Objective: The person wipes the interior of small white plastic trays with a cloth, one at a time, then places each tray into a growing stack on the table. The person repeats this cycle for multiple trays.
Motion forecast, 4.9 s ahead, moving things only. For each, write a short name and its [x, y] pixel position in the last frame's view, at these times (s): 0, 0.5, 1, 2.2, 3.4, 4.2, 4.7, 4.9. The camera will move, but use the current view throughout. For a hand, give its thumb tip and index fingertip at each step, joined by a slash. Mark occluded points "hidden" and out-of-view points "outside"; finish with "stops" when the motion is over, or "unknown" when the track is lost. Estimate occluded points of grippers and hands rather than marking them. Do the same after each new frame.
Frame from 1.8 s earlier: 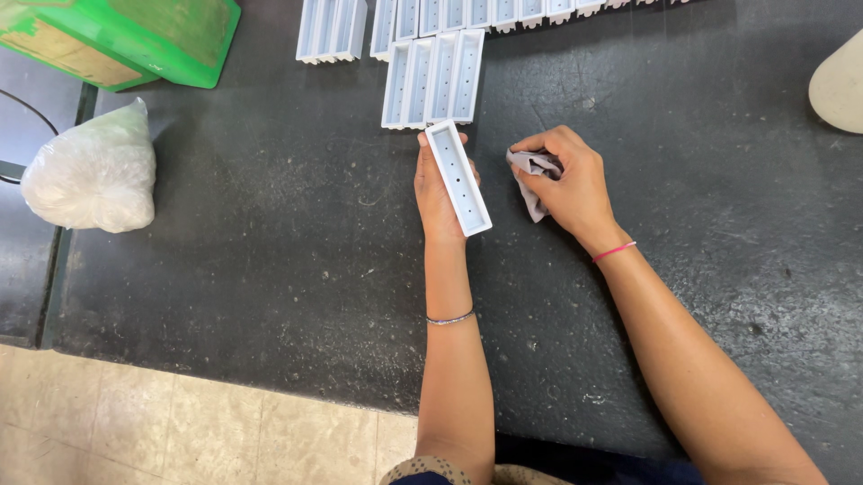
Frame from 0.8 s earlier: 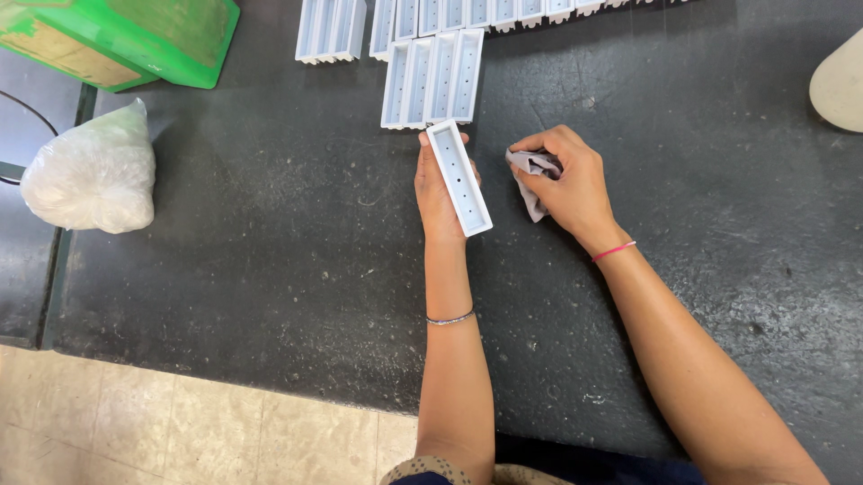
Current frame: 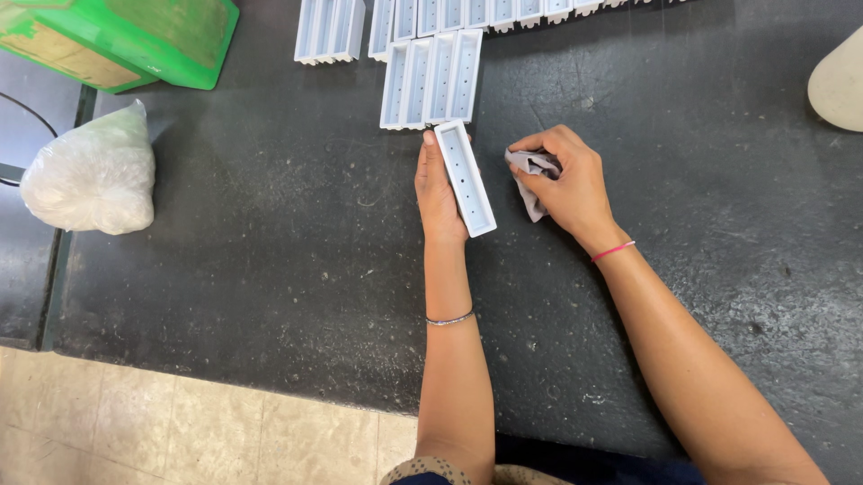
small grey cloth: [531, 178] [532, 179] [533, 178] [589, 142] [606, 127] [596, 123] stops
small white plastic tray: [465, 179] [467, 179] [467, 179] [542, 208] [343, 184] [340, 137] [358, 65] [363, 66]
left hand: [426, 136]/[454, 129] [427, 138]/[454, 129] [428, 138]/[452, 130] [537, 146]/[553, 156] [309, 201]/[293, 181] [344, 147]/[326, 144] [364, 95]/[353, 91] [373, 98]/[362, 94]
right hand: [514, 168]/[516, 150] [515, 167]/[514, 148] [515, 167]/[516, 148] [568, 127]/[581, 114] [591, 105]/[604, 92] [583, 100]/[594, 89] stops

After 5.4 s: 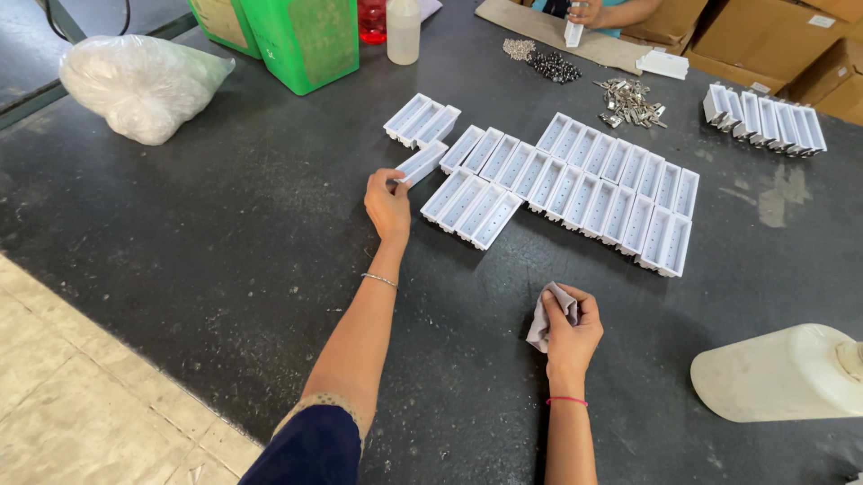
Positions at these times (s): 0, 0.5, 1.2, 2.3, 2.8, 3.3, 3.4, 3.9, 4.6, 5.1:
small white plastic tray: [421, 163] [445, 144] [449, 139] stops
left hand: [406, 181]/[400, 175] [433, 169]/[429, 159] [446, 167]/[443, 152] [425, 168]/[432, 139] [435, 167]/[457, 149] [441, 164]/[461, 157] [440, 166]/[460, 158] [442, 163]/[460, 154] [411, 164]/[400, 124] [422, 166]/[424, 129]

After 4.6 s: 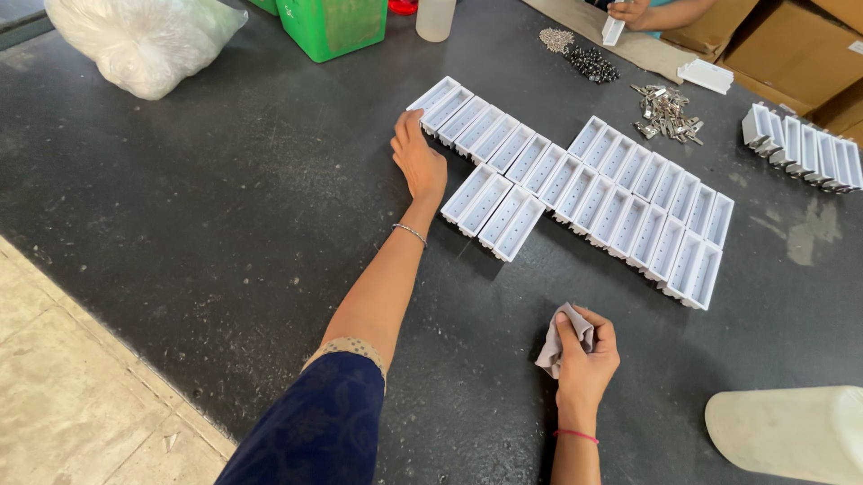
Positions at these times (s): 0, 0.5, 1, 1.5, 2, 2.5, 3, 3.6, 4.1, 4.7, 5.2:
small grey cloth: [562, 338] [562, 337] [562, 339] [549, 334] [537, 320] [546, 316] [546, 319] [545, 319] [542, 316] [532, 321] [539, 327]
left hand: [428, 152]/[422, 109] [440, 156]/[447, 117] [430, 148]/[409, 98] [399, 144]/[380, 124] [324, 448]/[418, 436] outside outside outside outside outside outside
right hand: [563, 315]/[573, 311] [564, 316]/[574, 312] [563, 316]/[574, 312] [548, 312]/[559, 308] [536, 303]/[548, 299] [543, 296]/[554, 292] [545, 298]/[553, 294] [544, 298]/[552, 294] [540, 297]/[552, 291] [532, 303]/[544, 296] [537, 308]/[548, 302]

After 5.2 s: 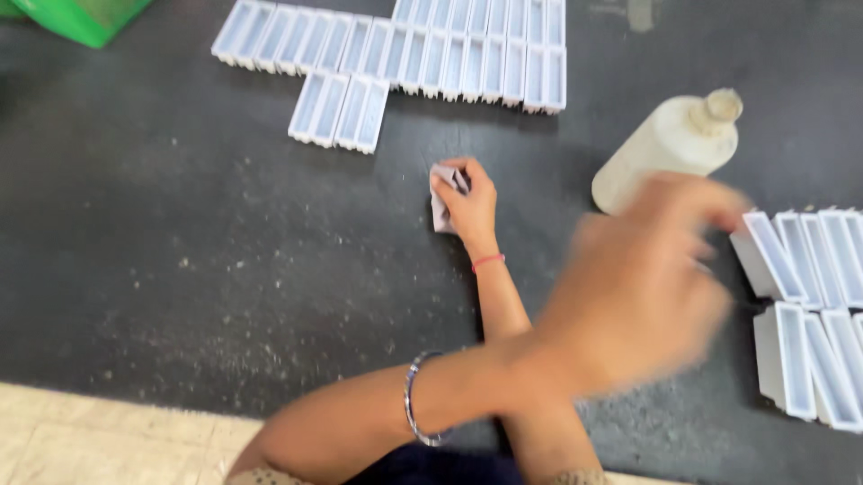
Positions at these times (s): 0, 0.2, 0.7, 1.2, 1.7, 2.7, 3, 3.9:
small grey cloth: [446, 195] [456, 202] [482, 218] [486, 232] [471, 232] [503, 204] [534, 200] [522, 191]
small white plastic tray: [535, 77] [535, 77] [535, 77] [535, 77] [535, 77] [527, 89] [520, 124] [443, 193]
left hand: [702, 290]/[730, 242] [477, 165]/[466, 124] [438, 172]/[434, 164] [445, 189]/[448, 185] [436, 191]/[437, 186] [516, 133]/[516, 119] [496, 163]/[500, 156] [431, 175]/[426, 153]
right hand: [436, 179]/[444, 169] [448, 176]/[456, 167] [481, 198]/[483, 193] [484, 212]/[485, 211] [468, 213]/[471, 209] [509, 184]/[513, 182] [542, 178]/[547, 177] [521, 170]/[527, 168]

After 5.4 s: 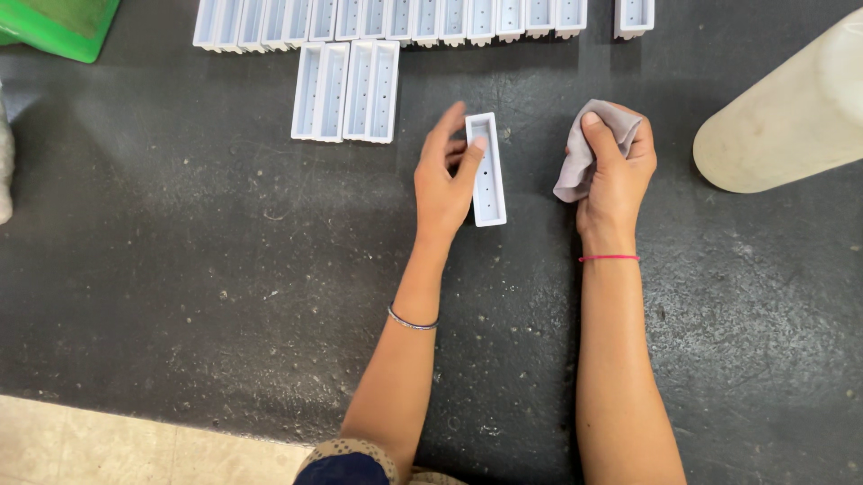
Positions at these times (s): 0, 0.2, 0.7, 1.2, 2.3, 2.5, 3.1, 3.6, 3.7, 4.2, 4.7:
small grey cloth: [592, 147] [594, 147] [600, 150] [597, 154] [592, 153] [592, 153] [592, 154] [588, 155] [588, 155] [547, 164] [506, 186]
small white plastic tray: [485, 170] [487, 170] [489, 159] [477, 146] [468, 144] [468, 144] [470, 146] [481, 156] [479, 157] [465, 158] [473, 160]
left hand: [484, 144]/[465, 109] [477, 146]/[465, 151] [482, 144]/[474, 147] [474, 134]/[464, 135] [458, 127]/[454, 132] [452, 125]/[452, 132] [450, 126]/[449, 113] [471, 141]/[454, 98] [469, 141]/[455, 97] [446, 123]/[461, 101] [452, 125]/[469, 108]
right hand: [590, 117]/[600, 111] [592, 117]/[601, 111] [597, 123]/[607, 116] [591, 126]/[606, 118] [586, 126]/[599, 119] [586, 126]/[599, 119] [586, 127]/[599, 120] [583, 128]/[597, 121] [582, 127]/[595, 120] [533, 143]/[544, 127] [491, 181]/[489, 159]

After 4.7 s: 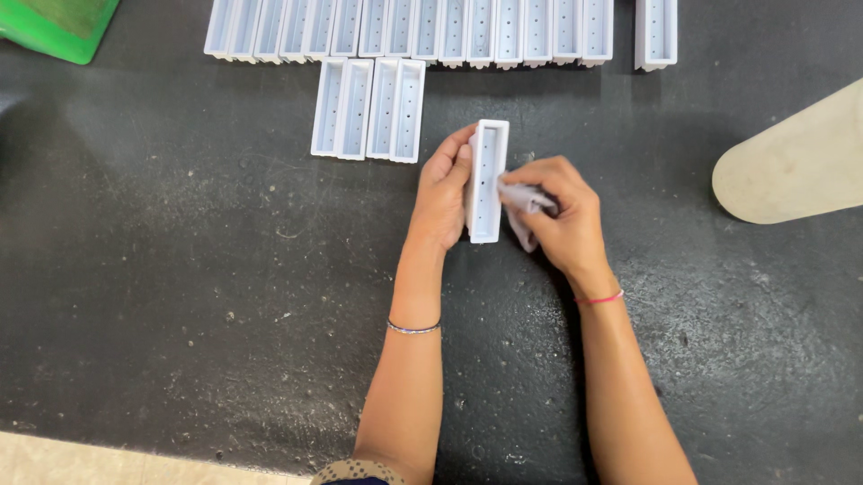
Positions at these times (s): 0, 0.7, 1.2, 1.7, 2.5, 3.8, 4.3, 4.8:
small grey cloth: [525, 209] [595, 178] [573, 184] [564, 185] [562, 176] stops
small white plastic tray: [488, 181] [464, 166] [487, 166] [491, 174] outside outside outside outside
left hand: [466, 145]/[482, 128] [437, 138]/[450, 116] [439, 147]/[450, 122] [443, 152]/[458, 136] outside outside outside [509, 120]/[497, 101]
right hand: [508, 203]/[508, 181] [583, 154]/[589, 138] [565, 161]/[570, 146] [556, 162]/[559, 150] [557, 151]/[558, 139] stops

